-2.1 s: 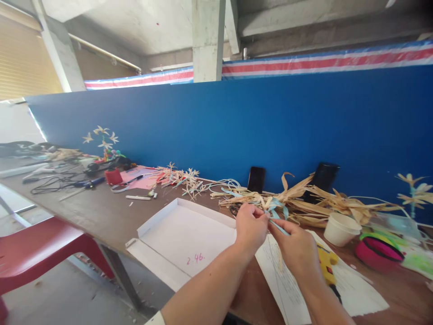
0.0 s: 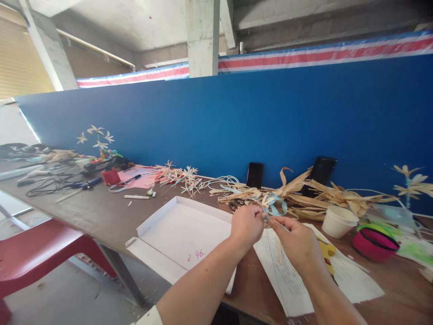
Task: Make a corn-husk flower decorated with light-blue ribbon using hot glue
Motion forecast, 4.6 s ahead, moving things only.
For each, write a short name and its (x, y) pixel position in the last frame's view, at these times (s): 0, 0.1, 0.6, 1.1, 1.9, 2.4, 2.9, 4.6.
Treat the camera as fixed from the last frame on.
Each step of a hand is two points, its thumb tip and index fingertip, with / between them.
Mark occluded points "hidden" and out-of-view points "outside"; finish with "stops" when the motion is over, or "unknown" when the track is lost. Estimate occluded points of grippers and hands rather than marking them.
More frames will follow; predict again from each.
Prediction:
left hand: (265, 213)/(263, 225) (265, 213)/(263, 224) (264, 214)/(263, 218) (264, 216)/(260, 218) (268, 217)/(259, 218) (269, 219)/(259, 219) (266, 219)/(260, 220) (259, 221)/(258, 220)
right hand: (271, 218)/(270, 219) (271, 218)/(270, 219) (274, 220)/(272, 221) (272, 221)/(270, 221) (270, 223)/(266, 219) (267, 223)/(267, 223) (269, 224)/(266, 222) (263, 222)/(260, 222)

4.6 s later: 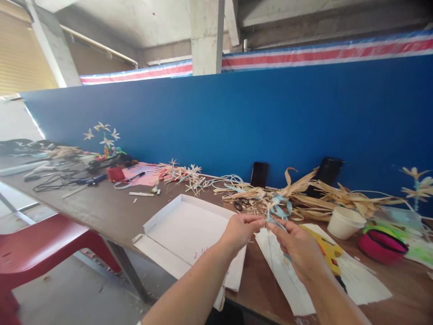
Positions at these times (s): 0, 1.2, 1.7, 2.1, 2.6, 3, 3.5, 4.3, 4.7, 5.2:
light-blue ribbon: (274, 224) (271, 225) (270, 226) (271, 225) (272, 225) (271, 224) (272, 226) (277, 233) (276, 229) (271, 228)
right hand: (271, 222)/(267, 222) (272, 228)/(272, 229) (271, 228)/(271, 228) (272, 225)/(271, 226) (275, 226)/(274, 224) (274, 225)/(273, 224) (272, 226)/(271, 226) (270, 230)/(271, 231) (270, 225)/(270, 227) (276, 229)/(274, 231)

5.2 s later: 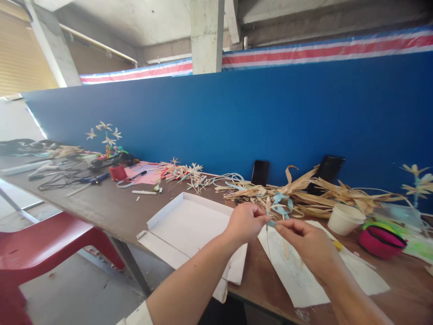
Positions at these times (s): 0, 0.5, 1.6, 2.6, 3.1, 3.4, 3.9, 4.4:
corn-husk flower on wire stem: (267, 217) (271, 219) (274, 218) (277, 216) (277, 218) stops
light-blue ribbon: (272, 224) (280, 229) (281, 227) (284, 230) (282, 225) (278, 225) (278, 226) (282, 227)
left hand: (268, 217)/(265, 221) (272, 221)/(267, 224) (277, 221)/(270, 226) (278, 219)/(271, 221) (283, 220)/(280, 224) (282, 216)/(278, 221) (277, 220)/(273, 225) (278, 222)/(270, 224)

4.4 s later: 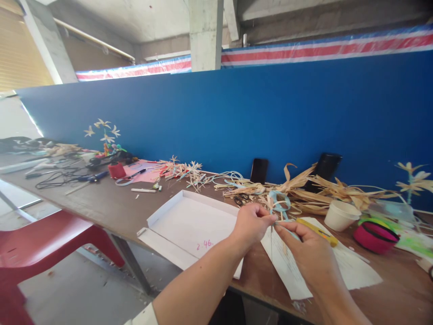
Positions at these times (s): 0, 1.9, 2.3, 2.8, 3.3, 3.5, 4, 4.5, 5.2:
light-blue ribbon: (280, 223) (282, 227) (275, 222) (275, 224) (274, 224) (278, 227) (281, 232) (280, 229) (275, 226)
left hand: (276, 218)/(269, 220) (281, 221)/(279, 224) (272, 219)/(271, 222) (270, 218)/(271, 222) (269, 218)/(269, 222) (268, 218)/(269, 222) (269, 220)/(269, 223) (274, 218)/(274, 224) (270, 220)/(269, 227)

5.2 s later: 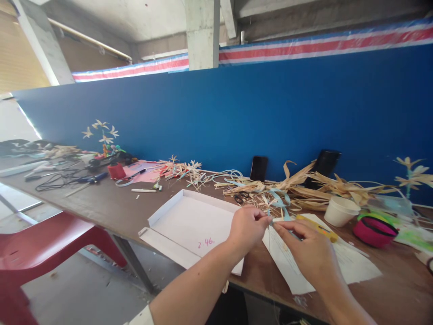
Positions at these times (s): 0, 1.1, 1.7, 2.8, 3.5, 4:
light-blue ribbon: (275, 223) (278, 227) (277, 228) (283, 231) (280, 224) (271, 220)
left hand: (270, 217)/(269, 223) (276, 221)/(270, 225) (277, 223)/(268, 226) (272, 219)/(266, 223) (274, 214)/(274, 217) (266, 213)/(266, 219)
right hand: (277, 224)/(276, 225) (280, 229)/(279, 230) (278, 230)/(276, 230) (271, 224)/(273, 228) (270, 218)/(270, 219) (274, 221)/(273, 221)

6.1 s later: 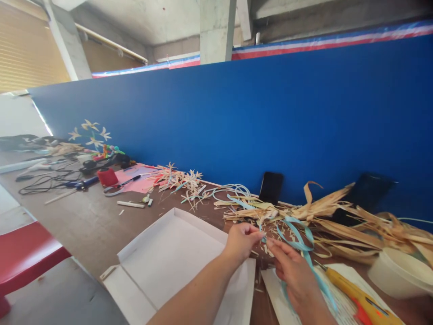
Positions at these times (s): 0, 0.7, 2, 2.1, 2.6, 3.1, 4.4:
corn-husk flower on wire stem: (262, 231) (269, 233) (268, 235) (268, 234) (266, 235) (266, 236) (269, 238)
light-blue ribbon: (267, 241) (288, 286) (296, 297) (295, 296) (275, 251) (274, 249) (277, 251)
left hand: (263, 233)/(261, 237) (270, 239)/(265, 243) (271, 240)/(271, 243) (272, 239)/(271, 242) (274, 240)/(267, 240) (268, 239)/(267, 240) (271, 243)/(269, 242)

